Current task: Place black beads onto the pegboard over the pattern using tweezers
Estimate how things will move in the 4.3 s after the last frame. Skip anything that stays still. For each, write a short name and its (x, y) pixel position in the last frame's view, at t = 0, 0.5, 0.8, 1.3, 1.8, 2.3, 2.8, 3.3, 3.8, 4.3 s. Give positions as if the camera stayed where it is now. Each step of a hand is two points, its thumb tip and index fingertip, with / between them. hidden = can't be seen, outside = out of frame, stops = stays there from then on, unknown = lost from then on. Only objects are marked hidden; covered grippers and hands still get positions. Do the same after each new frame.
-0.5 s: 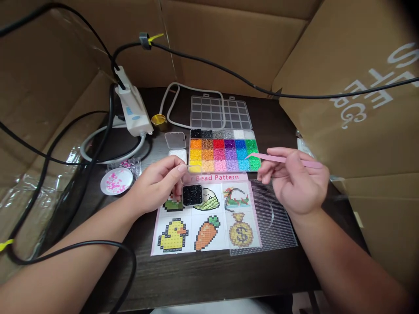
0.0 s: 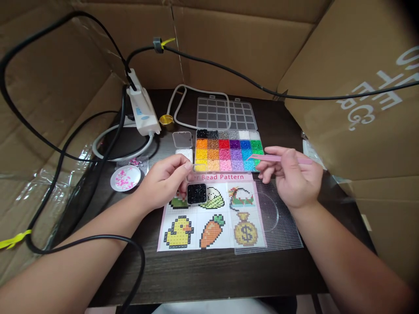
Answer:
pink tweezers: (280, 159) (288, 151) (287, 151) (286, 150) (266, 164) (241, 184) (241, 185) (241, 186) (243, 184) (317, 175)
small clear box of black beads: (196, 192) (197, 192) (197, 192) (198, 192) (207, 193) (207, 195) (208, 196) (208, 195) (208, 196) (202, 190)
left hand: (193, 165)/(189, 177) (193, 165)/(189, 176) (194, 165)/(189, 177) (194, 165)/(189, 177) (200, 170)/(195, 180) (203, 174)/(199, 182) (202, 174)/(199, 183) (203, 174)/(198, 183) (203, 174)/(199, 183) (195, 166)/(192, 176)
right hand: (288, 149)/(268, 150) (290, 145)/(276, 140) (286, 145)/(276, 140) (288, 145)/(275, 141) (263, 163)/(254, 158) (237, 185)/(228, 187) (237, 185)/(228, 187) (236, 186)/(228, 188) (239, 185)/(231, 187) (309, 173)/(305, 173)

